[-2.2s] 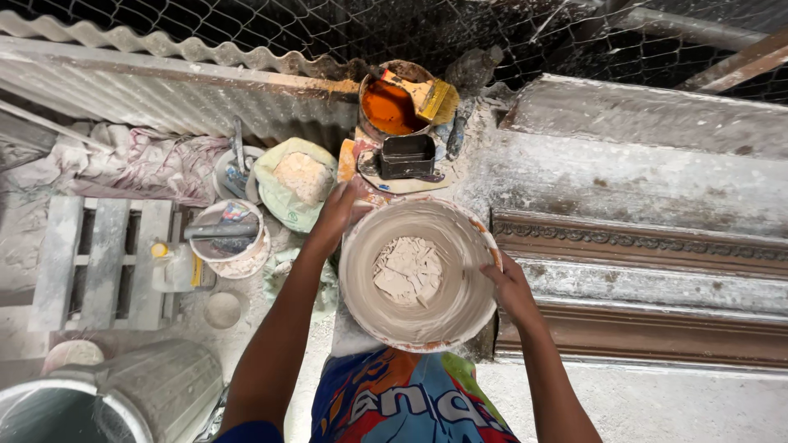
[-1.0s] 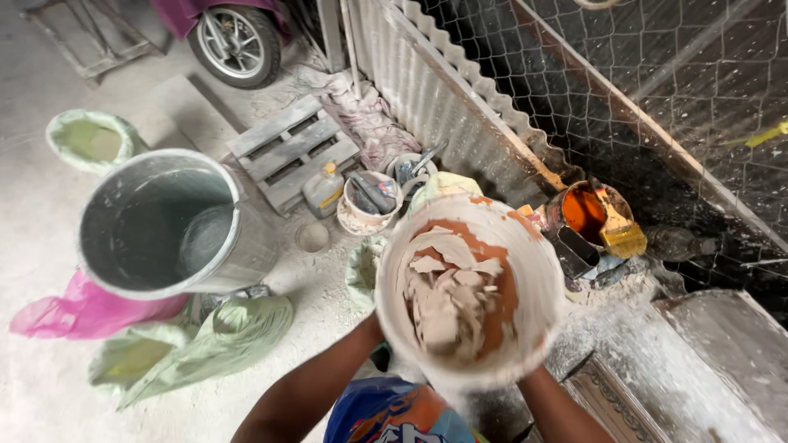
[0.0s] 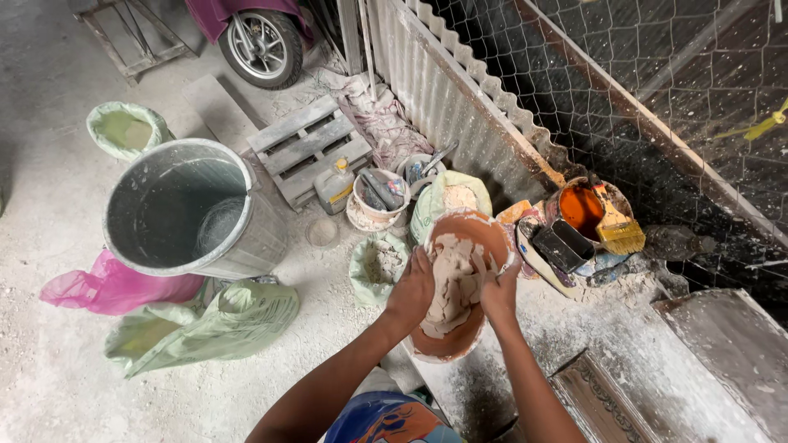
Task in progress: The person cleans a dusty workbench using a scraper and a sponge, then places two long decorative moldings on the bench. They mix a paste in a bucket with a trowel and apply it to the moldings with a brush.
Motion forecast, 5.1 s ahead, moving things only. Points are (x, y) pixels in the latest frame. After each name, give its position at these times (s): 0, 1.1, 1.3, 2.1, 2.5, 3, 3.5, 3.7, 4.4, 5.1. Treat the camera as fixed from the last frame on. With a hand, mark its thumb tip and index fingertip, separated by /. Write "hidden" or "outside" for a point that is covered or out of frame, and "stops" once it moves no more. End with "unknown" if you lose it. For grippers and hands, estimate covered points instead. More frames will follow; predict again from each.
orange plastic bucket: (458, 285) (465, 286) (461, 287) (447, 279) (460, 285) (457, 276) (455, 276) (474, 284) (478, 287) (482, 286)
left hand: (418, 281)/(418, 248) (431, 263)/(438, 245) (415, 260)/(424, 240) (405, 218)/(394, 217) (433, 269)/(432, 239) (407, 261)/(406, 228) (401, 228)/(384, 219) (423, 243)/(420, 229) (431, 280)/(432, 244) (416, 254)/(420, 248)
right hand: (489, 269)/(509, 251) (518, 234)/(519, 241) (510, 240)/(515, 245) (493, 290)/(505, 277) (499, 269)/(514, 254) (512, 267)/(515, 253) (495, 293)/(508, 292) (508, 303)/(521, 290) (515, 293)/(520, 275) (508, 309)/(493, 305)

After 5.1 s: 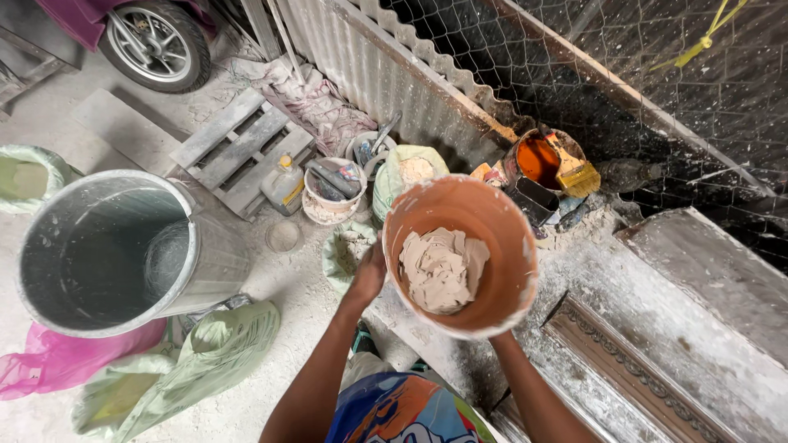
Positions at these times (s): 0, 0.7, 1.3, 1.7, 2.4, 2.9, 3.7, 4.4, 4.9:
orange plastic bucket: (459, 256) (410, 232) (451, 241) (333, 263) (337, 242) (360, 213) (366, 230) (323, 232) (302, 242)
left hand: (389, 242)/(390, 233) (351, 242)/(369, 233) (358, 226)/(375, 219) (274, 258)/(304, 251) (280, 237)/(293, 234) (318, 220)/(287, 184) (383, 222)/(357, 180) (366, 280)/(347, 241) (266, 271)/(239, 246)
right hand: (488, 272)/(472, 270) (457, 223)/(443, 222) (482, 227)/(470, 221) (399, 233)/(401, 209) (386, 233)/(373, 244) (423, 200)/(403, 198) (427, 211)/(412, 207) (377, 204)/(361, 209) (367, 213)/(369, 226)

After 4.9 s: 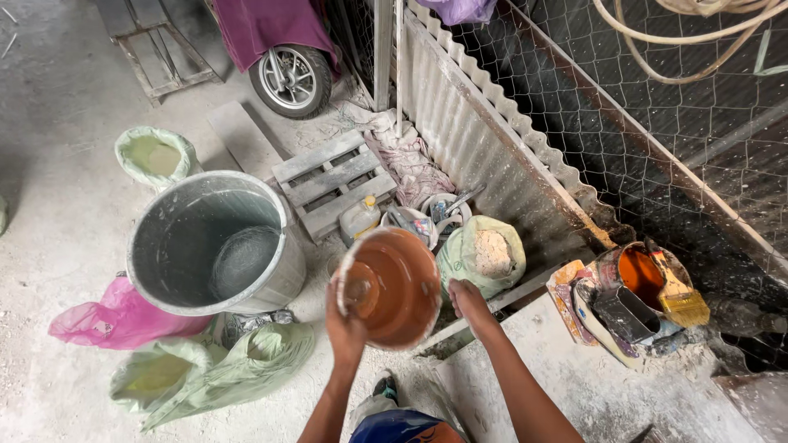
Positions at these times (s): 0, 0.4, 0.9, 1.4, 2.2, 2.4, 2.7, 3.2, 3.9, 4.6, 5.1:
orange plastic bucket: (389, 288) (352, 251) (470, 272) (536, 388) (537, 408) (539, 411) (532, 408) (533, 406) (524, 400) (545, 359) (531, 358)
wide yellow paintbrush: (678, 295) (678, 295) (678, 295) (678, 295) (671, 278) (662, 263) (652, 273) (688, 275) (650, 233) (539, 356) (507, 350)
left hand: (349, 306)/(334, 275) (316, 291)/(299, 269) (400, 261)/(403, 242) (587, 256)/(586, 242) (687, 271)/(674, 268) (668, 271)/(655, 262) (654, 278)/(646, 266) (683, 280)/(688, 275) (642, 225)/(641, 210) (541, 364)/(548, 349) (516, 349)/(518, 340)
right hand: (451, 276)/(448, 290) (449, 270)/(446, 263) (513, 322)/(520, 299) (594, 439)/(585, 427) outside/(590, 429) outside/(592, 429) outside/(588, 433) outside/(591, 429) outside/(570, 439) (569, 430)/(616, 401) (529, 435)/(576, 411)

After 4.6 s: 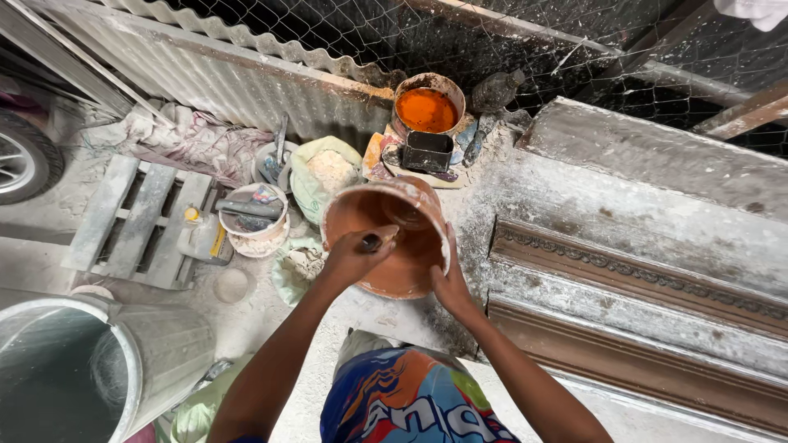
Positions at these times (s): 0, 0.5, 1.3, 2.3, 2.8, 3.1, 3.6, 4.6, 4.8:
orange plastic bucket: (388, 236) (381, 243) (384, 240) (382, 237) (383, 238) (397, 246) (388, 238) (394, 247) (404, 253)
wide yellow paintbrush: (379, 239) (367, 249) (380, 261) (341, 256) (369, 244) (381, 258) (357, 267) (379, 281) (361, 266)
left hand: (383, 244)/(383, 227) (371, 243)/(370, 234) (386, 267)/(383, 263) (351, 259)/(352, 251) (383, 244)/(386, 232) (398, 261)/(399, 248) (369, 267)/(370, 259) (399, 277)/(398, 266) (386, 284)/(386, 277)
right hand: (436, 270)/(450, 223) (418, 296)/(432, 252) (423, 285)/(441, 235) (409, 298)/(438, 257) (416, 292)/(441, 242) (424, 304)/(457, 271) (413, 297)/(444, 267) (416, 305)/(449, 273) (421, 310)/(427, 293)

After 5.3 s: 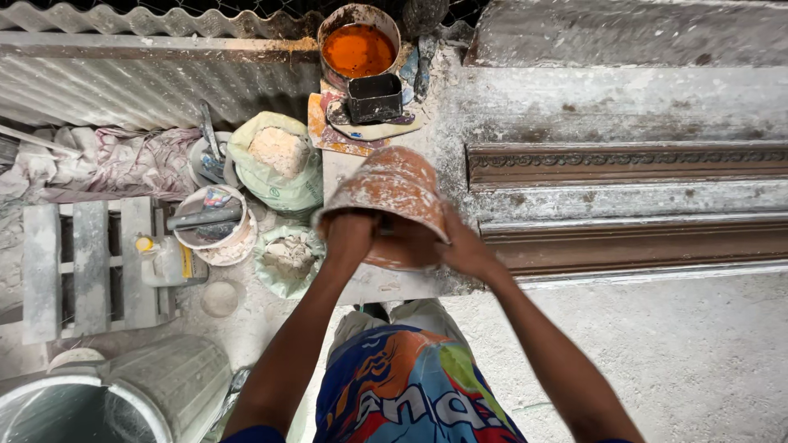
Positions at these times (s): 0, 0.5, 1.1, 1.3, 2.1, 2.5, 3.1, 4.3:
orange plastic bucket: (385, 207) (369, 209) (374, 205) (378, 203) (387, 208) (354, 203) (359, 202) (386, 199)
wide yellow paintbrush: (383, 223) (348, 227) (373, 252) (371, 224) (346, 227) (399, 207) (394, 214) (340, 38)
left hand: (375, 219)/(373, 219) (368, 240)/(357, 220) (385, 249)/(380, 235) (366, 220)/(365, 219) (356, 231)/(349, 201) (388, 197)/(390, 195) (378, 208)/(382, 209) (349, 47)/(333, 51)
right hand: (433, 247)/(442, 194) (410, 260)/(432, 219) (417, 252)/(432, 220) (424, 247)/(446, 208) (438, 205)/(451, 175) (387, 171)/(376, 141) (369, 158)/(360, 137) (431, 195)/(414, 195)

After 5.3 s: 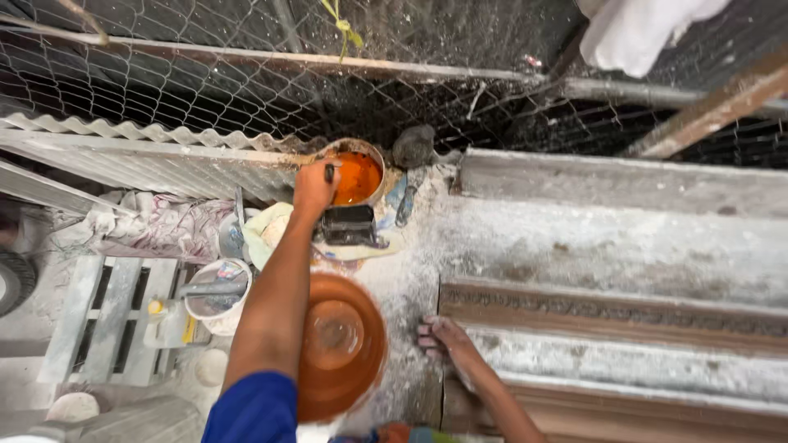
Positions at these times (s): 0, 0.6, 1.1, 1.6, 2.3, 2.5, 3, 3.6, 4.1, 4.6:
wide yellow paintbrush: (331, 172) (411, 245) outside outside outside outside outside outside outside outside
left hand: (335, 161)/(337, 151) (398, 240)/(401, 222) outside outside outside outside outside outside outside outside
right hand: (437, 325)/(423, 322) (495, 429)/(488, 412) outside outside outside outside outside outside outside outside

